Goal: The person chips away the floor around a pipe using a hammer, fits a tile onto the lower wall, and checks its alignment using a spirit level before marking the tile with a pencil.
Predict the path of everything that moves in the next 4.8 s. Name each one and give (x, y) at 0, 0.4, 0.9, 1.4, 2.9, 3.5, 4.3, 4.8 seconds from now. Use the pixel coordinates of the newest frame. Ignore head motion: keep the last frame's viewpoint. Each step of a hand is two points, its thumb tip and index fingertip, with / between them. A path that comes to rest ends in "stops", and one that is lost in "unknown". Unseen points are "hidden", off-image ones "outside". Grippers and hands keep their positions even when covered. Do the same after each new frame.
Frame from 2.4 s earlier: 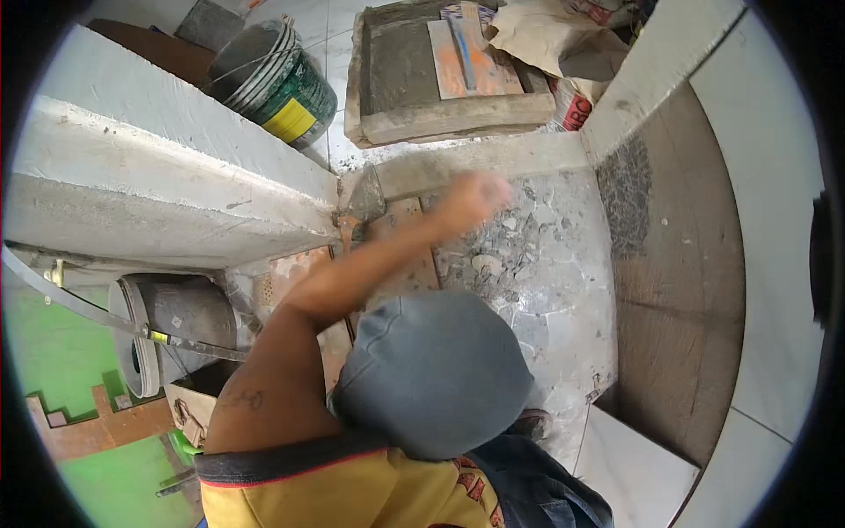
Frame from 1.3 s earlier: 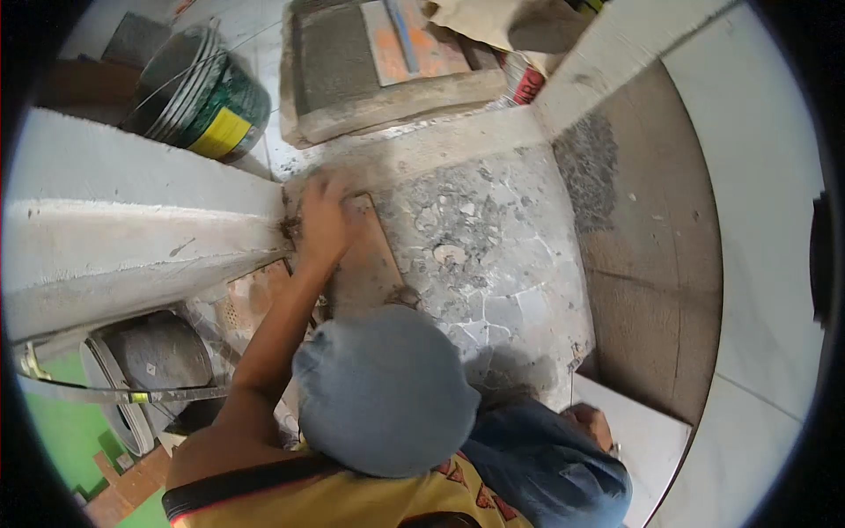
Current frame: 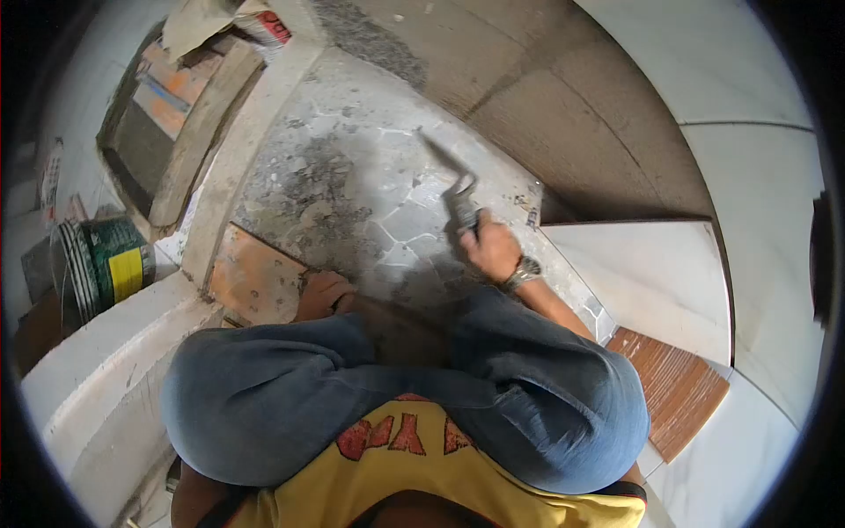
pointed metal trowel: (459, 187) (431, 142) (359, 103) (324, 151) (479, 170) (456, 157) (545, 284) (556, 303)
large white marble-pattern tile: (647, 280) (647, 280) (647, 280) (647, 280) (647, 280) (647, 280) (664, 286) (644, 275)
left hand: (350, 292)/(355, 285) (348, 292)/(353, 286) (348, 298)/(351, 292) (347, 297)/(351, 290) (303, 112)/(295, 109) (303, 132)/(296, 130) (632, 258)/(638, 227) (638, 245)/(628, 231)
right hand: (465, 230)/(484, 220) (429, 166)/(450, 159) (357, 123)/(378, 122) (336, 191)/(356, 178) (484, 196)/(502, 191) (456, 191)/(470, 184) (566, 316)/(568, 301) (678, 350)/(689, 345)

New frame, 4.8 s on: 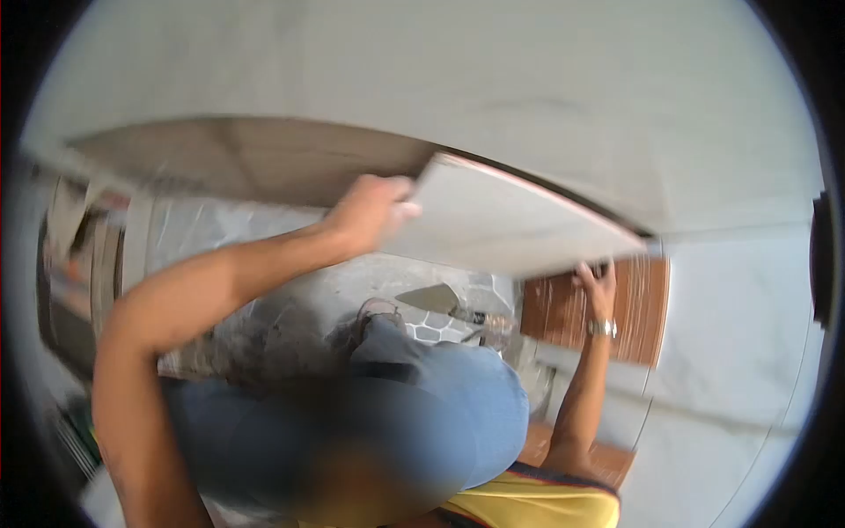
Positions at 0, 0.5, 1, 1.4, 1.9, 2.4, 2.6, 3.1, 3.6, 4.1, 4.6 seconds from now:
large white marble-pattern tile: (495, 224) (403, 196) (213, 184) (206, 167) (199, 164) (193, 160) (189, 159) (198, 154) (184, 156) (201, 150) (221, 144)
left hand: (418, 213)/(406, 207) (214, 238)/(207, 225) (82, 202)/(81, 207) (97, 187)/(92, 185) (99, 172)/(95, 175) (92, 163)/(85, 164) (83, 158)/(74, 154) (81, 151)/(73, 147) (94, 150)/(74, 153) (123, 164)/(115, 176) (158, 183)/(173, 190)
right hand: (580, 265)/(594, 252) (576, 293)/(574, 288) (306, 195)/(319, 190) (296, 185)/(309, 181) (288, 175)/(308, 172) (294, 163)/(320, 179) (297, 160)/(320, 175) (302, 160)/(322, 173) (288, 160)/(314, 174) stops

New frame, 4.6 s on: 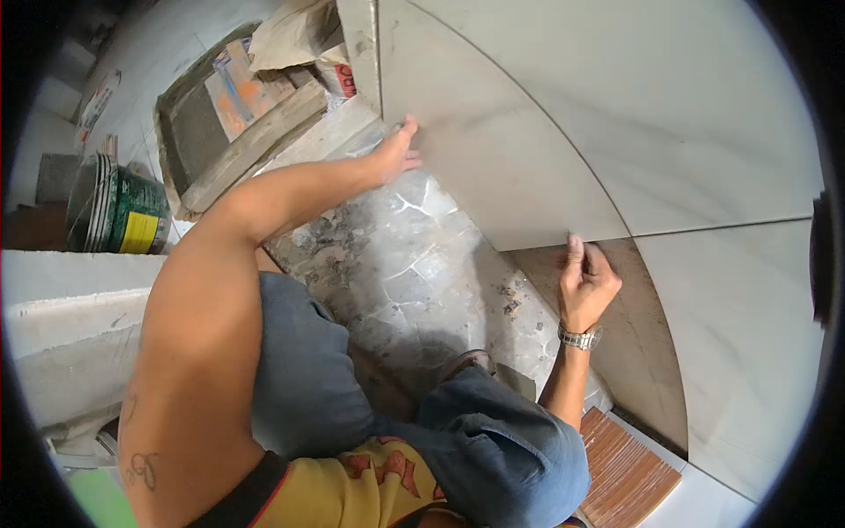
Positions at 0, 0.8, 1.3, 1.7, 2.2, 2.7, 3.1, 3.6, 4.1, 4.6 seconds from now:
large white marble-pattern tile: (495, 145) (497, 146) (515, 164) (509, 145) (462, 161) (475, 136) (519, 153) (550, 185) (559, 191) (574, 199)
long silver spirit level: hidden hidden hidden hidden (89, 482) (89, 482) hidden outside outside outside
left hand: (412, 115)/(408, 128) (416, 11)/outside (419, 15)/outside (430, 26)/(411, 2) (210, 342)/(216, 317) (113, 446)/(107, 462) unknown
right hand: (575, 236)/(574, 257) (603, 244)/(602, 243) (604, 245)/(606, 246) (607, 264)/(617, 260) (605, 243)/(610, 244) (609, 243)/(609, 240) (613, 245)/(616, 242) (618, 253)/(620, 248) (614, 250)/(617, 247) (608, 253)/(616, 248)

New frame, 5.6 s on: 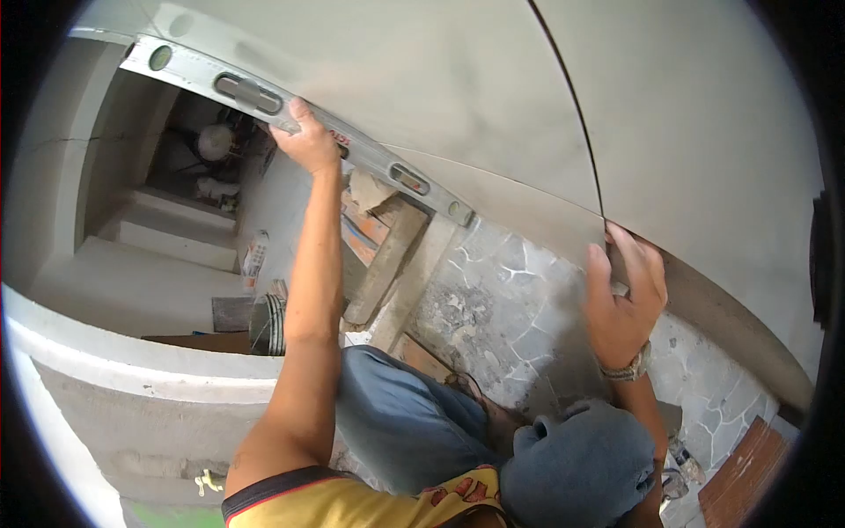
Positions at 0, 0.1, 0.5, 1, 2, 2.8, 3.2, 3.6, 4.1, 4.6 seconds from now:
large white marble-pattern tile: (515, 205) (519, 208) (523, 209) (531, 203) (525, 210) (517, 213) (490, 226) (490, 244) (490, 248) (478, 246)
long silver spirit level: (323, 132) (321, 131) (328, 133) (322, 138) (324, 133) (326, 135) (311, 153) (306, 173) stops
left hand: (298, 98)/(285, 100) (297, 98)/(282, 100) (302, 97)/(285, 98) (293, 105)/(287, 101) (292, 98)/(287, 97) (293, 98)/(291, 97) (281, 115)/(280, 115) (277, 136)/(278, 135) stops
right hand: (601, 254)/(615, 225) (603, 253)/(614, 226) (606, 252)/(614, 222) (606, 251)/(612, 223) (605, 251)/(611, 223) (603, 251)/(611, 223) (579, 266)/(592, 261) (553, 306)/(568, 305) (553, 320)/(552, 304) (556, 316)/(546, 300)

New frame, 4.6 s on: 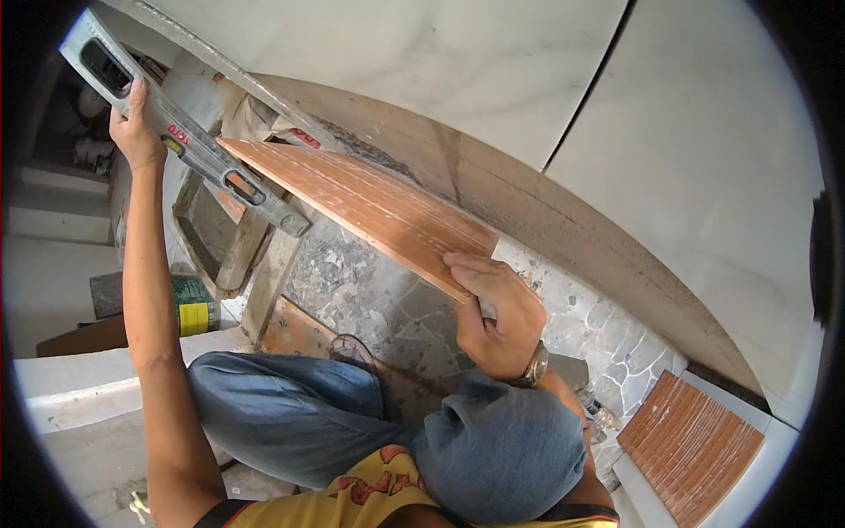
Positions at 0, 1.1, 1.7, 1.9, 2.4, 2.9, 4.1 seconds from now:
large white marble-pattern tile: (370, 205) hidden (379, 149) (376, 147) (396, 164) (425, 163) (395, 154)
long silver spirit level: (165, 125) hidden (192, 89) (191, 82) (201, 77) (196, 68) (194, 70)

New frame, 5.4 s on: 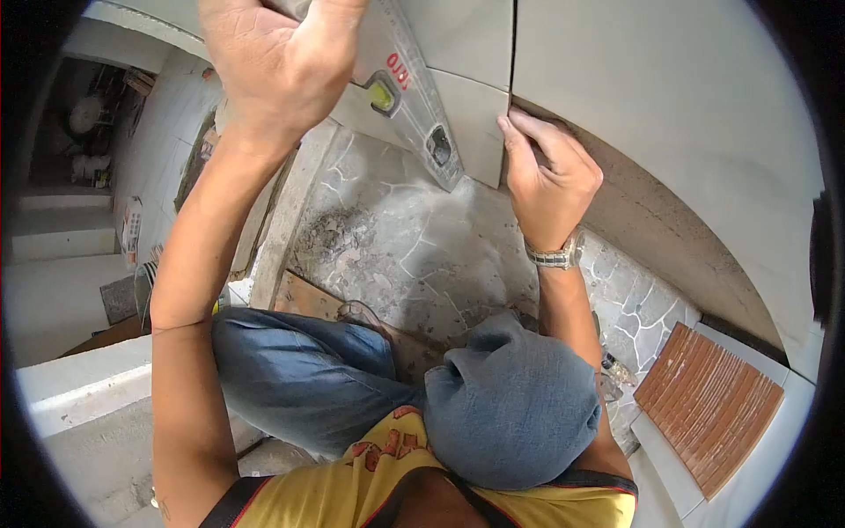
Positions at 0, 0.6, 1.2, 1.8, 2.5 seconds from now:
large white marble-pattern tile: (416, 119) (423, 123) (405, 108) (395, 105) (389, 101)
long silver spirit level: (370, 46) (389, 73) (220, 49) (197, 51) (195, 51)
left hand: outside outside (190, 1)/(170, 5) (170, 10)/(150, 15) (167, 10)/(150, 17)

